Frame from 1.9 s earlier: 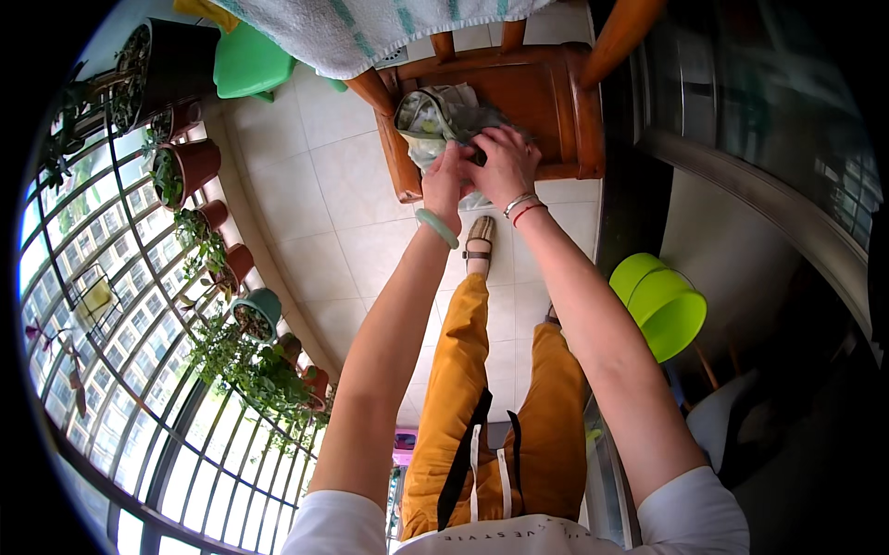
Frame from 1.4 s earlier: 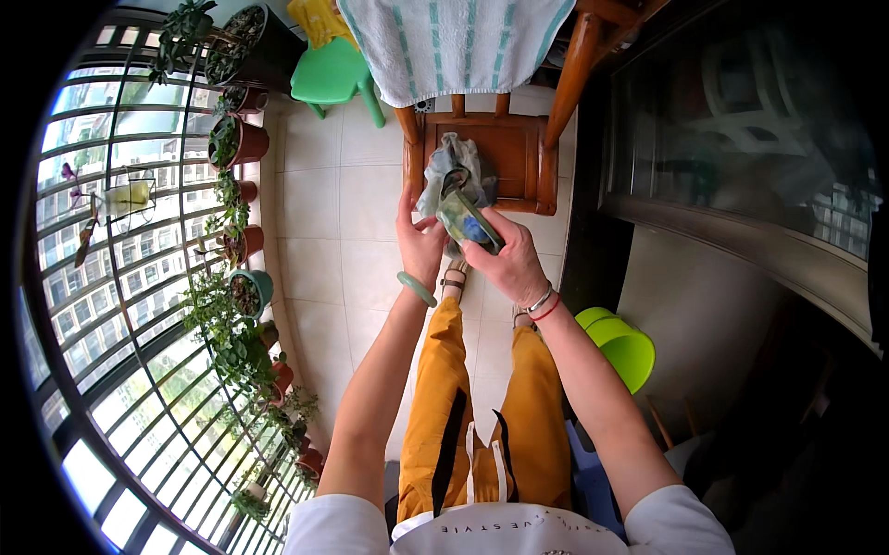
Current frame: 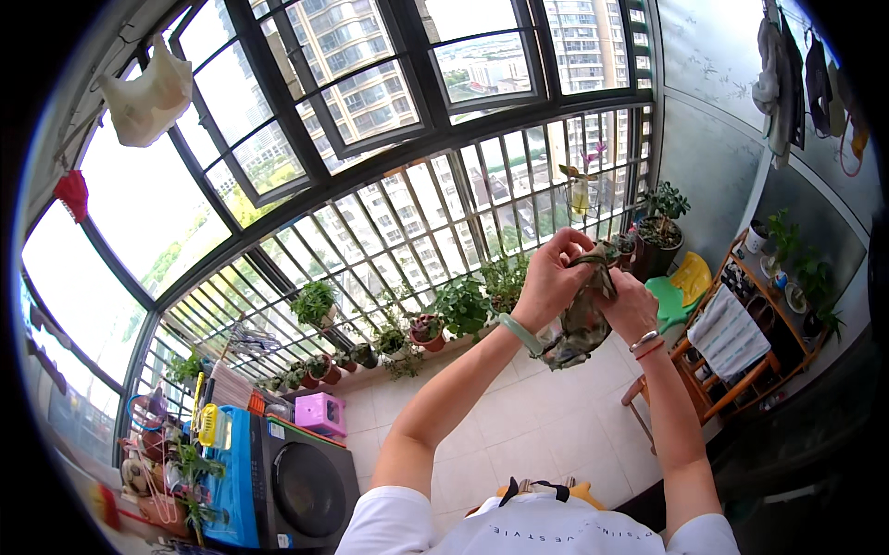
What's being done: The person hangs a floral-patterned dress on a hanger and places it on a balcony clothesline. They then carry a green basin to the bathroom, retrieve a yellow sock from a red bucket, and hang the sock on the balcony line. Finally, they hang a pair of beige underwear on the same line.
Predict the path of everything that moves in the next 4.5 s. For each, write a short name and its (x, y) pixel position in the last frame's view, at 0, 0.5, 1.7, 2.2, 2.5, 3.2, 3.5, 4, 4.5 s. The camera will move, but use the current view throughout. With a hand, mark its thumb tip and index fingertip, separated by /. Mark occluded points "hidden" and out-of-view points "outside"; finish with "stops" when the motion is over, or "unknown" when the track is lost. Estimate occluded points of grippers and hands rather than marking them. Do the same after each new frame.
floral sleeveless dress with green trim: (581, 316) (499, 378) (316, 421) (271, 407) (269, 390) (265, 358) stops
left hand: (594, 262)/(591, 250) (452, 282)/(458, 257) (285, 398)/(288, 394) (259, 397)/(259, 391) (254, 382)/(256, 383) (259, 359)/(260, 360) (253, 356)/(251, 358) stops
right hand: (591, 289)/(612, 279) (524, 279)/(529, 269) (316, 387)/(312, 377) (268, 381)/(267, 385) (252, 372)/(255, 375) (257, 348)/(255, 348) (258, 354)/(255, 352) (269, 355)/(270, 354) (268, 359)/(266, 356)

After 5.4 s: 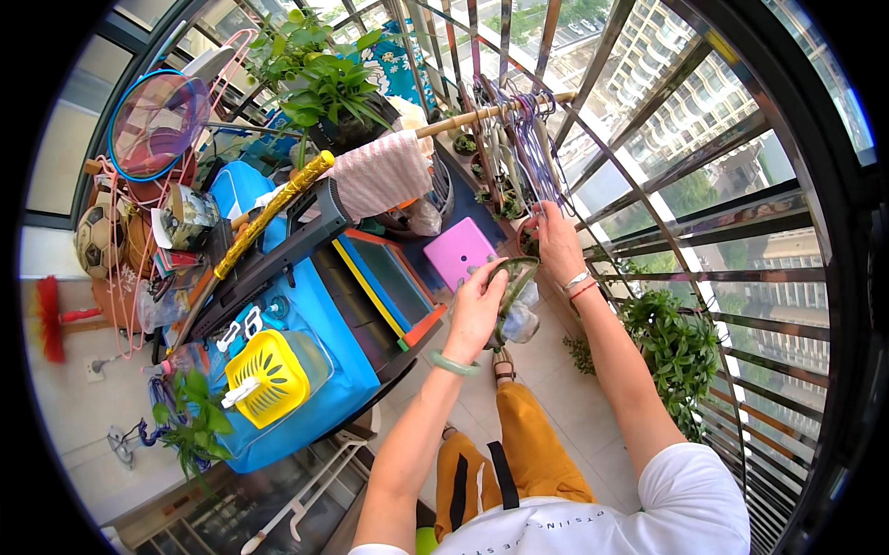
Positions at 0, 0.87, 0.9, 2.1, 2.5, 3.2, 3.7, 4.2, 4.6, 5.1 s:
floral sleeveless dress with green trim: (517, 305) (510, 409) (509, 414) outside outside hidden outside outside outside hidden
light blue wire hanger: (535, 169) (553, 257) (558, 272) outside outside hidden hidden hidden hidden hidden
left hand: (503, 273)/(505, 262) (512, 386)/(513, 372) (510, 392)/(511, 377) outside outside unknown
right hand: (541, 217)/(537, 211) (561, 328)/(557, 319) (562, 340)/(558, 331) outside outside outside outside outside unknown

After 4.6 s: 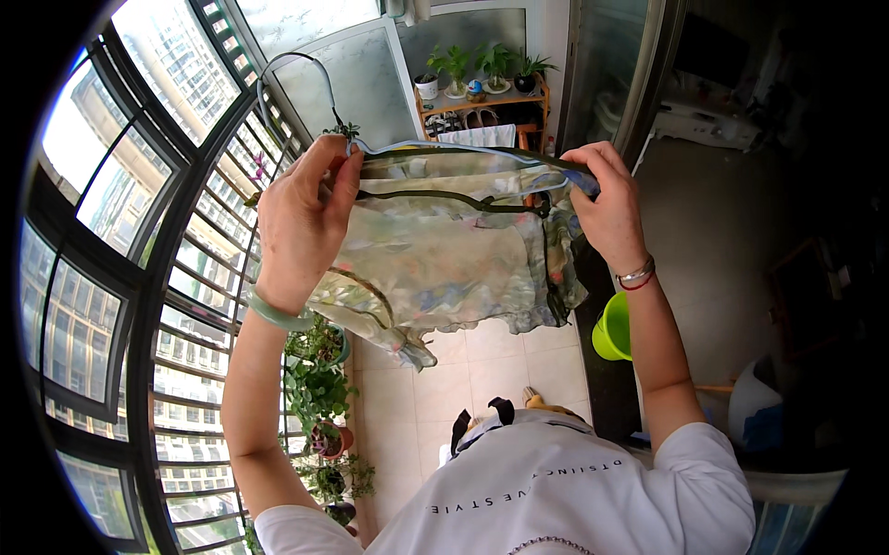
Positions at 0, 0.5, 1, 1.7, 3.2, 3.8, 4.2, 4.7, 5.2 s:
floral sleeveless dress with green trim: (447, 250) (476, 217) (509, 186) (531, 175) (533, 91) (539, 47) outside outside hidden
light blue wire hanger: (382, 160) (409, 120) (503, 93) (546, 73) outside outside hidden hidden hidden
left hand: (356, 162)/(348, 159) (393, 112)/(389, 113) (428, 89)/(425, 75) (430, 93)/(415, 97) outside outside unknown
right hand: (576, 181)/(570, 158) (613, 148)/(623, 114) (614, 94)/(617, 81) (651, 86)/(652, 83) outside outside unknown

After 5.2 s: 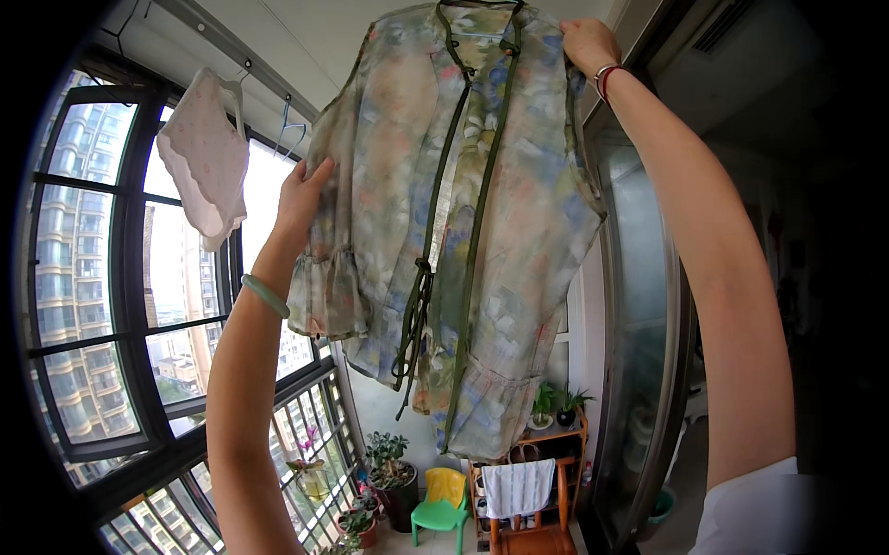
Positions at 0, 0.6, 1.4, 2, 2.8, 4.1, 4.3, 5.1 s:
floral sleeveless dress with green trim: (451, 222) (457, 223) (499, 228) (492, 224) (533, 245) (572, 393) (561, 385) hidden
light blue wire hanger: (479, 25) (500, 13) (506, 9) hidden hidden hidden hidden hidden
left hand: (329, 156)/(318, 161) (303, 156)/(308, 155) (328, 173)/(331, 171) (333, 178)/(337, 177) (346, 198)/(361, 205) (346, 410)/(384, 425) (360, 417)/(382, 412) outside
right hand: (562, 28)/(562, 29) (568, 24)/(571, 40) (576, 36)/(576, 46) (567, 27)/(566, 36) (610, 51)/(614, 54) (729, 416)/(724, 409) (734, 443)/(725, 425) outside

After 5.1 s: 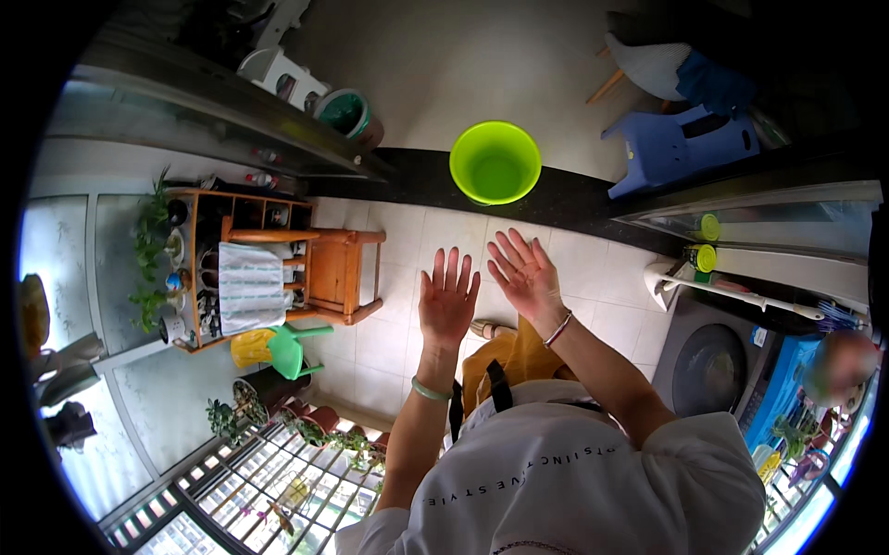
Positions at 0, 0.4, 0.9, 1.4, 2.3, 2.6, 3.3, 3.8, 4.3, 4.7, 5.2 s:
lime green plastic basin: (495, 162) (495, 162) (495, 162) (491, 158) outside outside outside outside outside outside hidden
left hand: (424, 273)/(440, 252) (471, 209)/(486, 196) (470, 196)/(482, 192) (452, 192)/(460, 198) (424, 24)/(438, 24) outside outside outside outside outside unknown
right hand: (537, 238)/(509, 231) (573, 197)/(554, 194) (540, 199)/(530, 201) (516, 194)/(513, 200) (508, 8)/(508, 16) outside outside outside outside outside unknown

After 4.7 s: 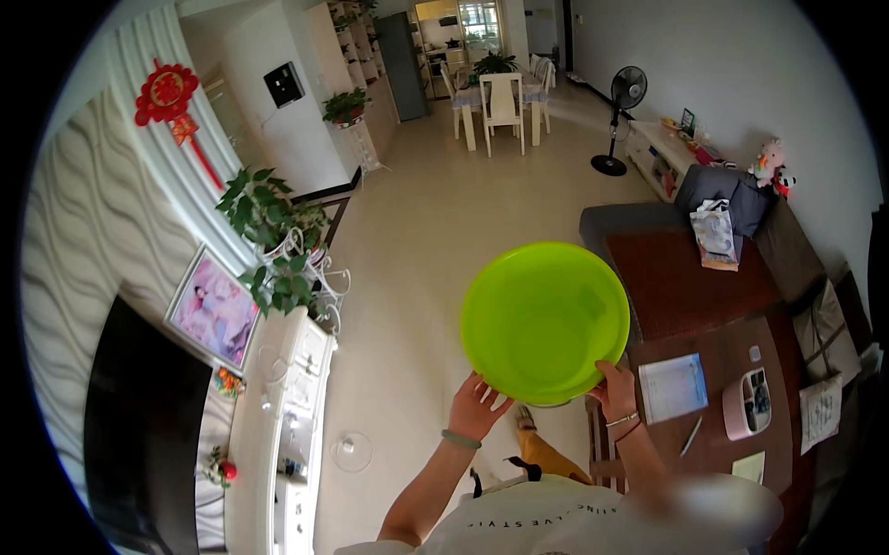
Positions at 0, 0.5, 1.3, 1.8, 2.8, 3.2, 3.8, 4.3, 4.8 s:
lime green plastic basin: (545, 323) (446, 203) (400, 134) (333, 138) (277, 148) (256, 156) (233, 166) (234, 160) (243, 154)
left hand: (479, 374)/(486, 370) (412, 246)/(416, 245) (375, 153)/(380, 154) (325, 157)/(326, 158) (273, 162)/(274, 164) (253, 166)/(252, 170) (233, 176)/(231, 182) (230, 167)/(230, 171) (236, 159)/(237, 163)
right hand: (600, 362)/(593, 364) (495, 213)/(491, 219) (427, 135)/(427, 140) (358, 133)/(357, 138) (293, 145)/(292, 148) (269, 153)/(269, 157) (245, 165)/(245, 169) (243, 155)/(244, 157) (248, 151)/(249, 152)

